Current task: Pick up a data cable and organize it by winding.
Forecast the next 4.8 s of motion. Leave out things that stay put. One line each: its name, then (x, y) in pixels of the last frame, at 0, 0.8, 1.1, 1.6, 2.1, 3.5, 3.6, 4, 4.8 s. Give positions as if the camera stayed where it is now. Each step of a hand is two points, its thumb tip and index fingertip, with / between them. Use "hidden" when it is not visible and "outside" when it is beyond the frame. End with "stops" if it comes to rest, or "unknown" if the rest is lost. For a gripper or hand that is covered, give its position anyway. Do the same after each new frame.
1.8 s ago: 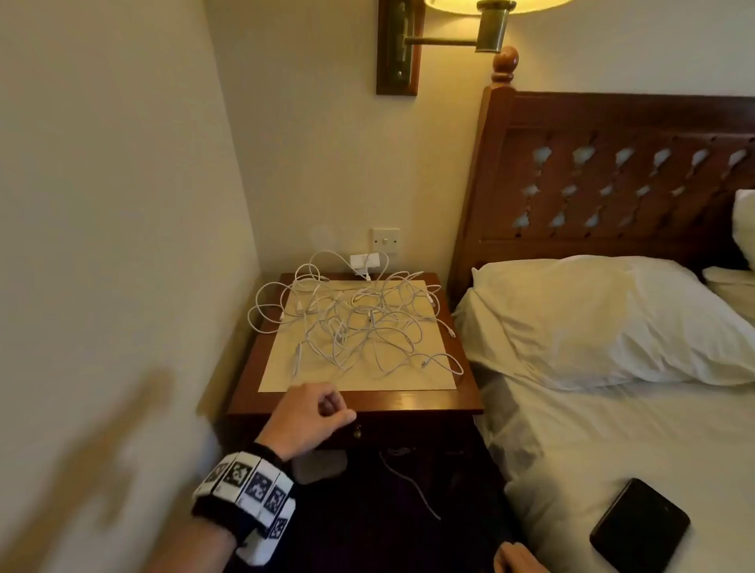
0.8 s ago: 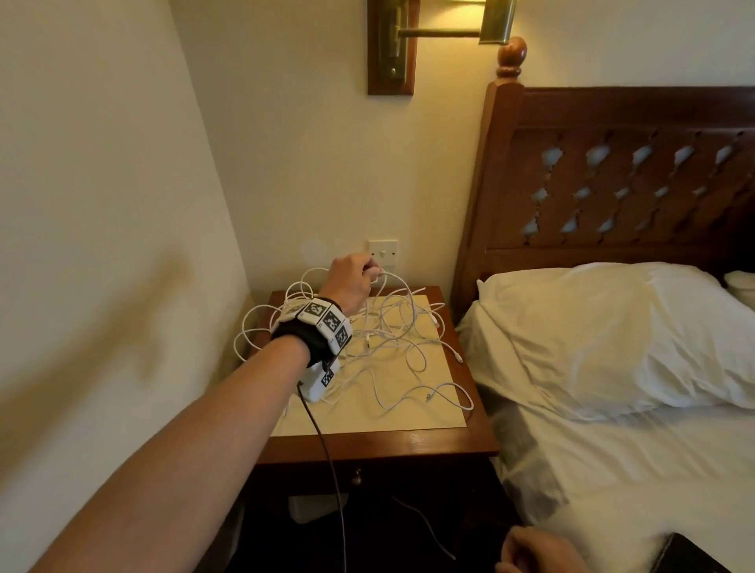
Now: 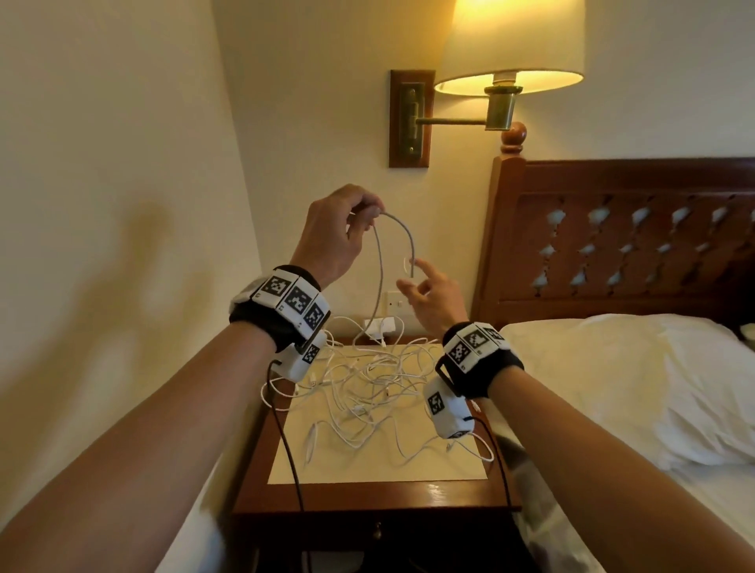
white data cable: (381, 254) (389, 238) (407, 180) (365, 285) (338, 286) (386, 278) (396, 248) (378, 255) (395, 247)
left hand: (374, 206)/(381, 207) (361, 161)/(384, 185) (391, 188)/(398, 210) (387, 176)/(405, 201) (225, 221)/(241, 232) (392, 266)/(369, 233) (410, 249)/(413, 250) (301, 253)/(307, 278) (358, 226)/(362, 254)
right hand: (397, 280)/(407, 260) (437, 135)/(420, 161) (436, 164)/(429, 207) (452, 227)/(456, 239) (415, 275)/(421, 314) (398, 216)/(395, 222) (400, 212)/(397, 218) (456, 250)/(457, 252) (440, 255)/(419, 280)

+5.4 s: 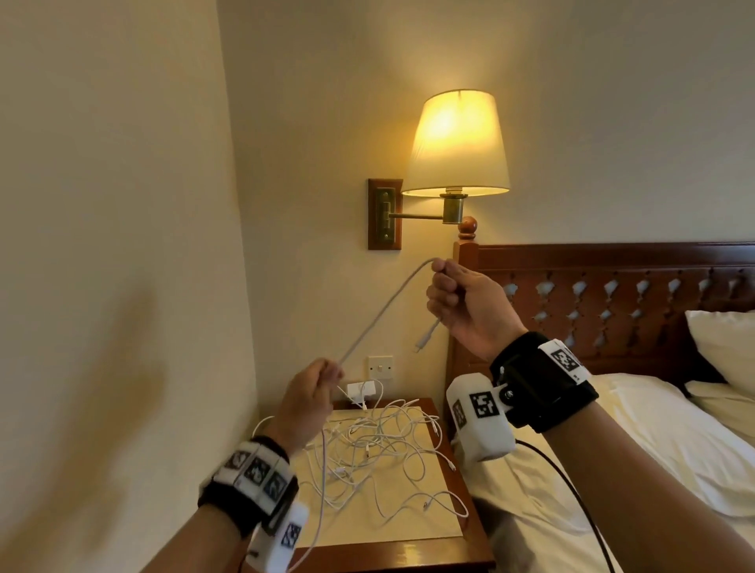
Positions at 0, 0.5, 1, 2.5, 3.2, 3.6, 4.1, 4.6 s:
white data cable: (380, 315) (412, 318) (399, 327) (387, 334) (412, 321) (398, 332) (391, 332) (376, 323)
left hand: (335, 365)/(342, 385) (389, 296)/(384, 322) (378, 283)/(375, 309) (378, 300)/(370, 331) (420, 342)/(407, 357) (399, 297)/(389, 289) (384, 288)/(388, 325) (372, 286)/(365, 323)
right hand: (445, 265)/(434, 269) (409, 300)/(390, 318) (409, 296)/(394, 312) (407, 299)/(396, 313) (411, 292)/(397, 314) (404, 296)/(391, 321) (401, 291)/(397, 313) (403, 317)/(397, 325)

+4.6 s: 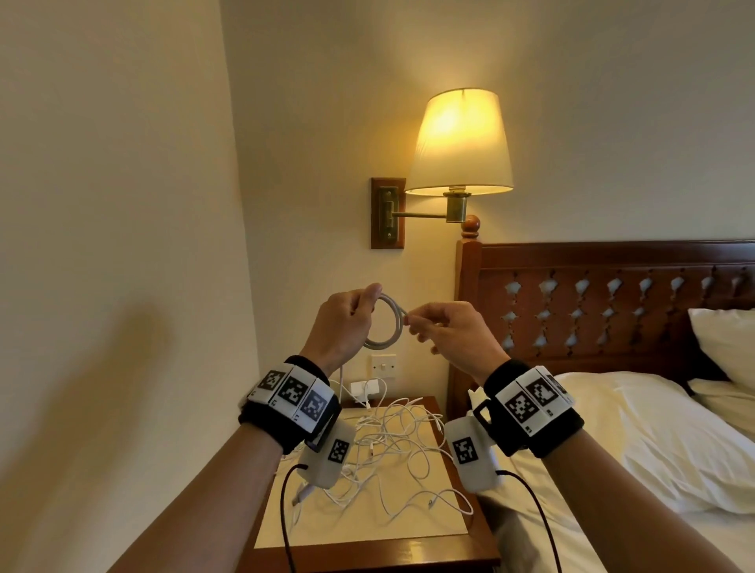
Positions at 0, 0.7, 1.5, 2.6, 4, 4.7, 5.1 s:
white data cable: (383, 321) (391, 329) (385, 323) (406, 295) (423, 296) (409, 299) (392, 310)
left hand: (379, 284)/(372, 321) (380, 289)/(383, 327) (366, 279)/(370, 314) (345, 353)/(348, 356) (424, 444)/(435, 454) (384, 279)/(397, 281) (358, 288)/(366, 295)
right hand: (410, 315)/(404, 323) (393, 323)/(408, 327) (400, 362)/(404, 325) (438, 289)/(426, 296) (442, 271)/(430, 279) (420, 285)/(408, 298) (416, 293)/(396, 303)

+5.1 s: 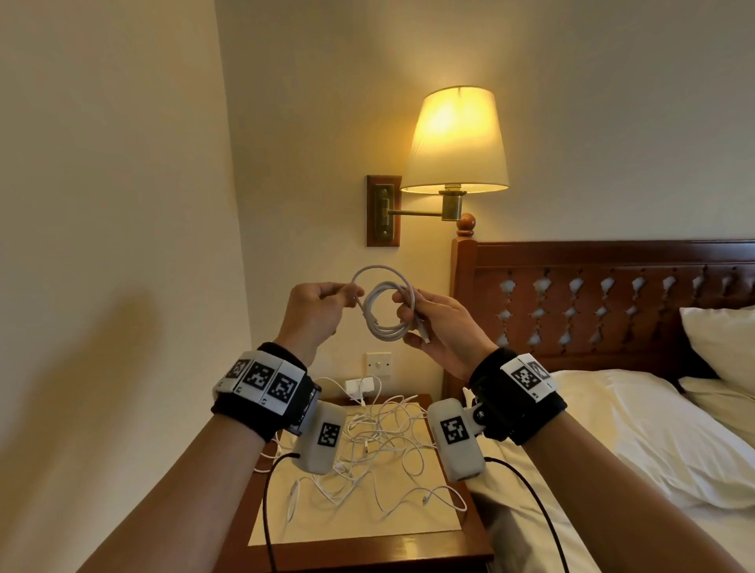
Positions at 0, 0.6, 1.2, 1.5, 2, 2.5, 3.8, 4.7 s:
white data cable: (387, 307) (388, 315) (399, 315) (389, 315) (385, 318) (386, 318) (407, 372) (450, 525)
left hand: (353, 285)/(361, 293) (383, 306)/(390, 330) (336, 302)/(345, 312) (357, 334)/(362, 337) (371, 317)/(395, 320) (389, 335)/(389, 344) (391, 376)/(390, 375) (429, 504)/(419, 507)
right hand: (411, 290)/(391, 300) (409, 296)/(393, 307) (420, 283)/(407, 306) (413, 290)/(401, 306) (404, 303)/(394, 318) (405, 297)/(397, 319) (429, 351)/(419, 360) outside

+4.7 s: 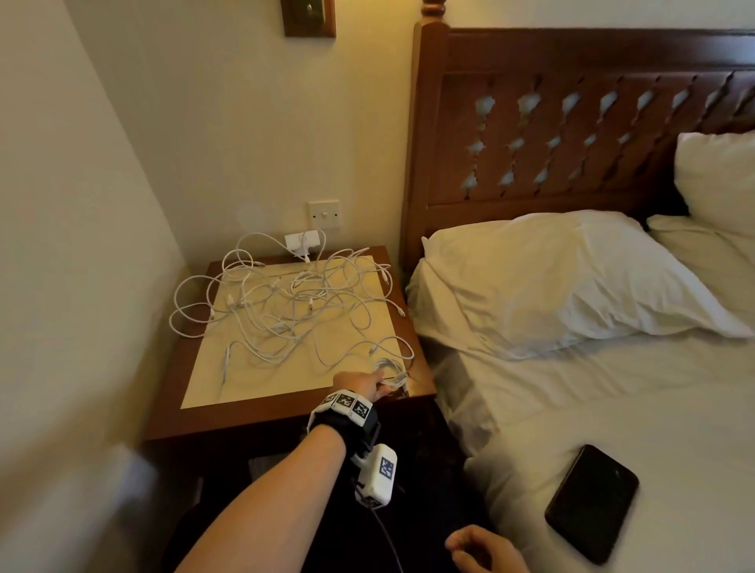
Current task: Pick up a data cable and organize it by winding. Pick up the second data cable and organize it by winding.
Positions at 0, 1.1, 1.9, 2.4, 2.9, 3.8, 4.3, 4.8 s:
white data cable: (392, 376) (376, 379) stops
thin white data cable: (357, 345) (336, 306) outside (132, 44) (195, 41) (218, 46) (127, 84) (171, 29)
left hand: (372, 357)/(364, 359) (307, 296)/(315, 306) outside outside/(41, 16) (167, 3)/(202, 39) outside outside outside
right hand: (445, 558)/(447, 559) (451, 495)/(444, 506) (347, 89)/(354, 61) (224, 81)/(237, 137) outside/(228, 68) (385, 113)/(386, 156) (218, 123)/(213, 173) outside/(191, 60)

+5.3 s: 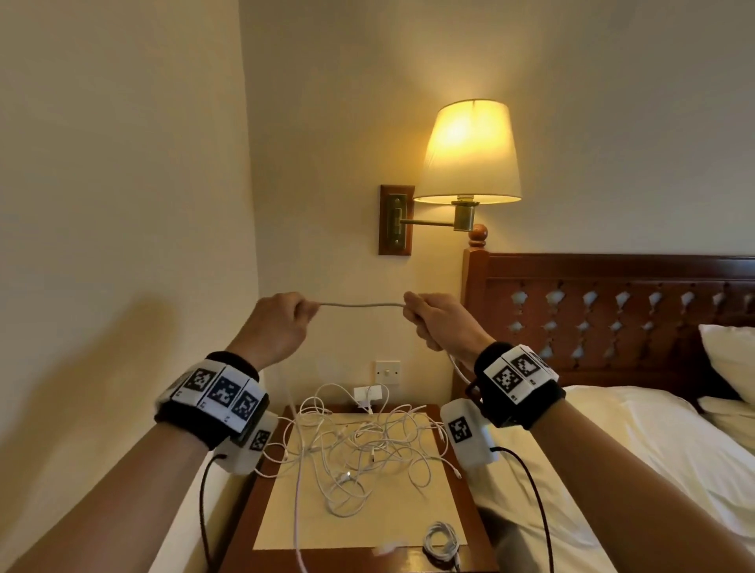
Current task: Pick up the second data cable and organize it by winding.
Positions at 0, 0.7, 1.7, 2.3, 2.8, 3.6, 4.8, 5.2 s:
thin white data cable: (360, 305) (368, 302) (428, 319) (408, 319) (421, 308) (421, 336) (436, 319) (421, 331)
left hand: (322, 297)/(318, 302) (335, 288)/(335, 309) (429, 336)/(420, 360) (397, 266)/(394, 287) (357, 330)/(361, 352) (414, 312)/(405, 324) (387, 384)/(381, 408) (427, 348)/(413, 359)
right hand: (405, 292)/(408, 322) (408, 311)/(404, 333) (437, 284)/(419, 300) (417, 292)/(402, 317) (453, 272)/(443, 279) (416, 305)/(396, 326) (459, 284)/(449, 292) (421, 300)/(407, 323)

